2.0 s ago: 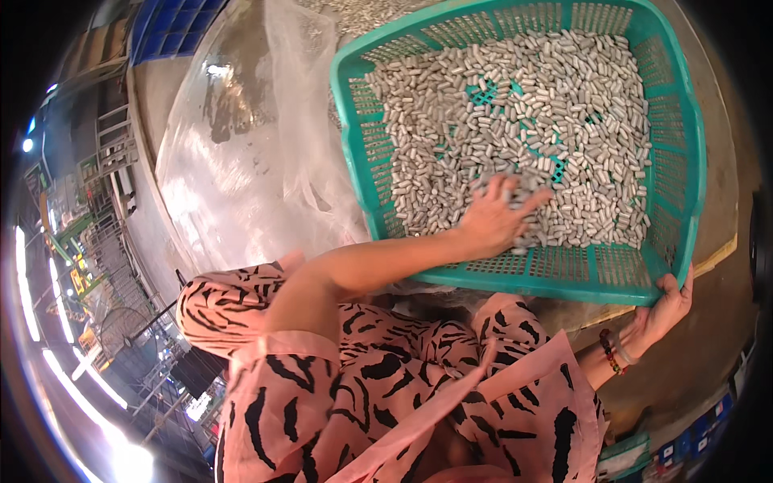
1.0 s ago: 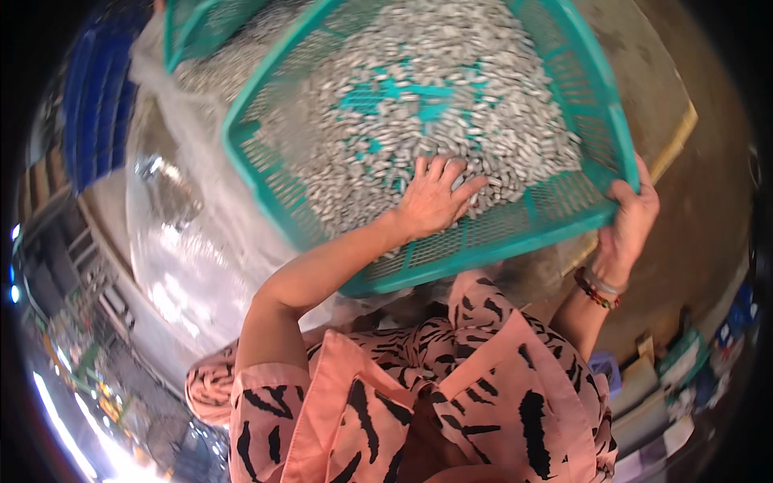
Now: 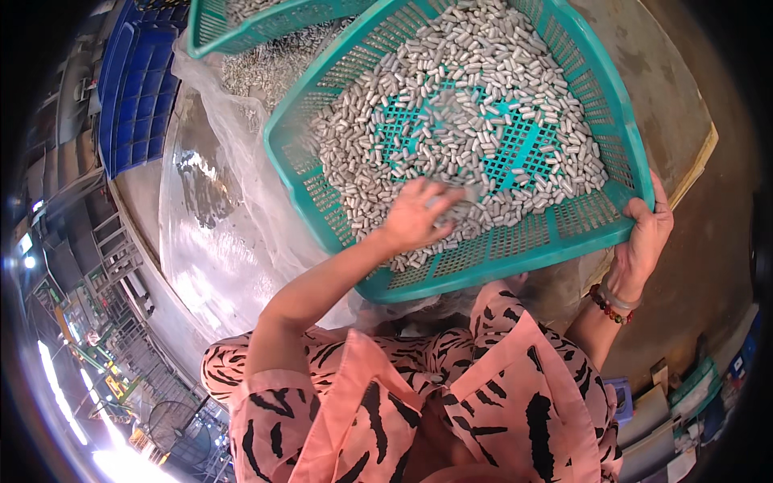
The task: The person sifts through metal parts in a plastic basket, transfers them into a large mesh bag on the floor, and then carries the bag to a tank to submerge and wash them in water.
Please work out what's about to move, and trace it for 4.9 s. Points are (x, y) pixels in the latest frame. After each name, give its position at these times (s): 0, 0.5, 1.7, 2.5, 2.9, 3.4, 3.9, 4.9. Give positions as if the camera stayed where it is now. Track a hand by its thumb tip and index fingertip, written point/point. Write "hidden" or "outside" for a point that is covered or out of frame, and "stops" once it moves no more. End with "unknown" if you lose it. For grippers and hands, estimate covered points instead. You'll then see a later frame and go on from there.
green plastic basket of metal parts: (457, 135) (449, 136) (473, 141) (429, 149) (437, 139) (439, 141) (438, 143) (427, 143)
left hand: (452, 221)/(461, 190) (535, 42)/(531, 20) (436, 71)/(432, 44) (435, 77)/(428, 53) (480, 182)/(473, 153) (458, 164)/(436, 140) (335, 130)/(322, 116) (373, 133)/(358, 104)
right hand: (629, 203)/(638, 162) (634, 209)/(639, 167) (613, 210)/(619, 172) (618, 201)/(625, 161) (623, 200)/(631, 161) (627, 203)/(634, 163) (620, 199)/(625, 159) (619, 191)/(624, 156)

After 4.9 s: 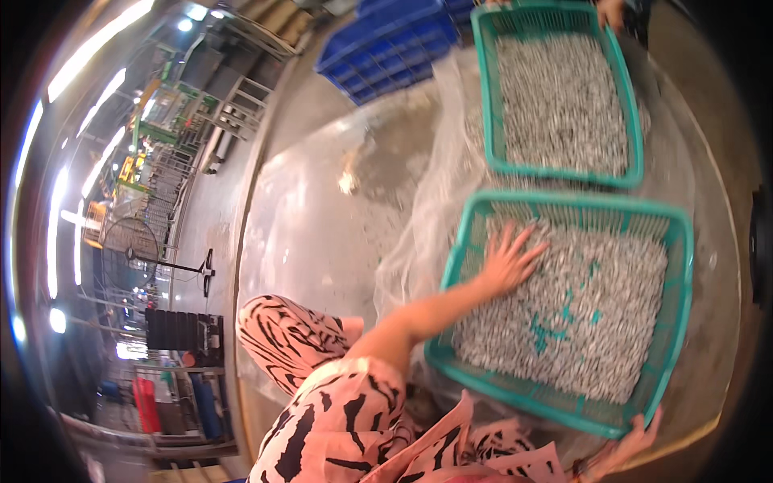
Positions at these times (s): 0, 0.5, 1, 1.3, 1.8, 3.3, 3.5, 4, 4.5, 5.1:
left hand: (540, 272)/(551, 248) (601, 337)/(619, 317) (509, 333)/(509, 305) (596, 356)/(611, 338) (526, 299)/(525, 273) (597, 278)/(607, 256) (532, 279)/(537, 254) (624, 307)/(639, 297) (544, 346)/(558, 319) (470, 307)/(467, 291)
right hand: (639, 421)/(657, 402) (640, 416)/(656, 395) (630, 419)/(648, 399) (631, 423)/(649, 405) (632, 423)/(653, 404) (651, 375)/(662, 366) (650, 372)/(657, 362) (646, 376)/(651, 370) (652, 373)/(672, 363) (654, 361)/(663, 356)

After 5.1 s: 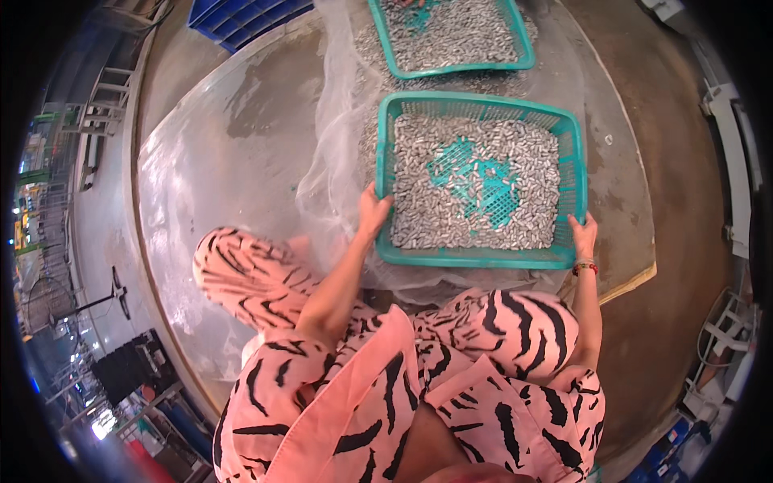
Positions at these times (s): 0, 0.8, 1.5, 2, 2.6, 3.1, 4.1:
green plastic basket of metal parts: (477, 181) (454, 162) (453, 166) (453, 149) (406, 138) (492, 165) (489, 189)
left hand: (391, 199)/(383, 186) (358, 187)/(357, 177) (355, 172)/(357, 167) (360, 150)/(358, 149) (322, 137)/(325, 129) (389, 173)/(388, 164) (366, 200)/(369, 192)
right hand: (572, 217)/(578, 213) (560, 224)/(566, 216) (547, 209)/(553, 201) (545, 214)/(552, 209) (516, 180)/(517, 179) (593, 211)/(593, 205) (585, 228)/(593, 217)

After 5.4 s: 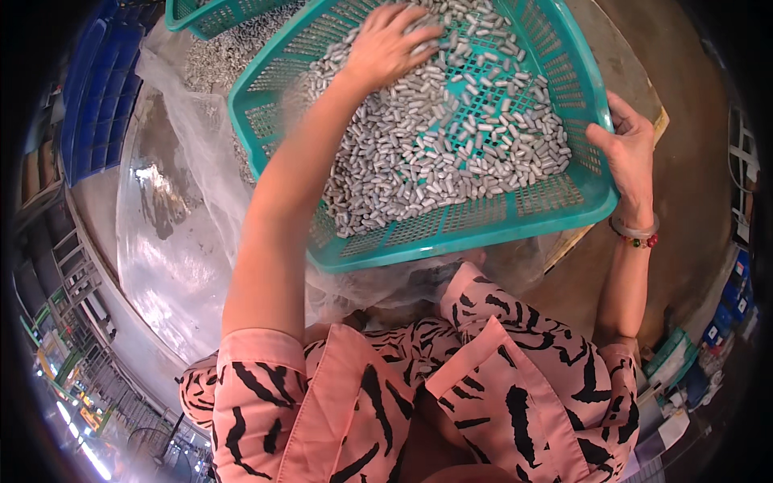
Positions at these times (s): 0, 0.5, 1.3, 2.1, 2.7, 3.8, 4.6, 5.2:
green plastic basket of metal parts: (429, 118) (431, 114) (422, 116) (418, 123) (426, 114) stops
left hand: (429, 60)/(437, 36) (440, 216)/(463, 200) (399, 201)/(433, 193) (381, 211)/(400, 185) (394, 79)/(413, 55) (375, 151)/(375, 125) (357, 111)/(338, 89) (376, 67)/(373, 38)
right hand: (593, 131)/(587, 93) (591, 139)/(585, 108) (590, 140)/(585, 106) (590, 135)/(588, 105) (593, 136)/(597, 108) (597, 143)/(601, 114) stops

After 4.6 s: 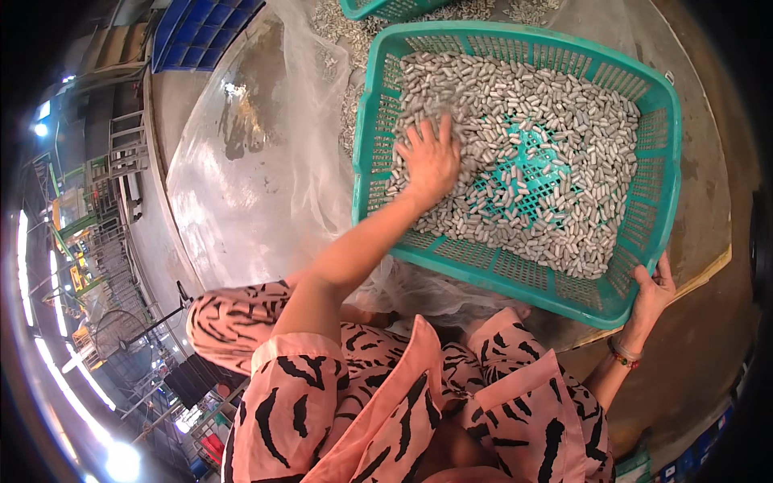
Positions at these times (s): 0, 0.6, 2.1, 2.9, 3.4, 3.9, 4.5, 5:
left hand: (459, 144)/(451, 117) (491, 112)/(499, 85) (503, 228)/(521, 195) (481, 122)/(482, 102) (495, 79)/(480, 64) (541, 246)/(564, 234) (591, 206)/(617, 204) (465, 156)/(476, 126)

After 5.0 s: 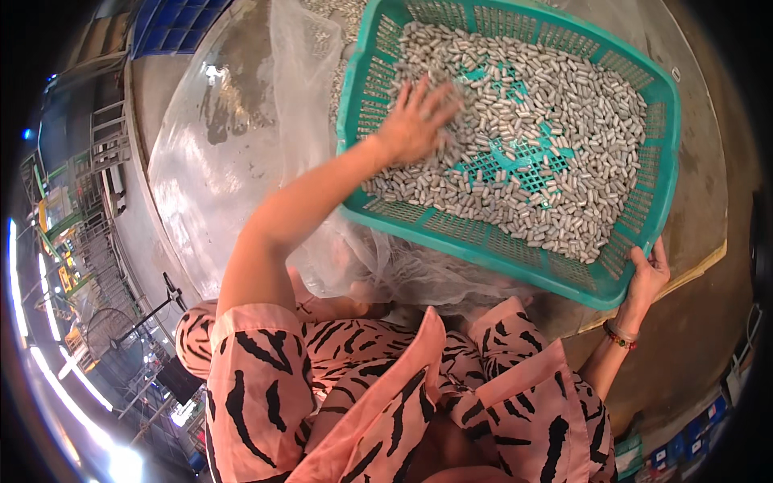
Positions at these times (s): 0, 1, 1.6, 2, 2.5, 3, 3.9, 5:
green plastic basket of metal parts: (507, 140) (509, 144) (515, 132) (510, 127) (507, 129) (460, 110) (514, 123) (539, 172)
left hand: (454, 136)/(466, 105) (470, 171)/(471, 141) (507, 98)/(511, 69) (468, 178)/(471, 153) (381, 139)/(369, 123) (341, 137)/(337, 124) (370, 130)/(361, 107) (464, 240)/(465, 234)
right hand: (633, 248)/(648, 224) (628, 254)/(643, 227) (632, 248)/(646, 220) (627, 230)/(637, 217) (631, 209)/(645, 192) (647, 172)/(647, 158) (666, 209)/(664, 196) (658, 98)/(639, 79)

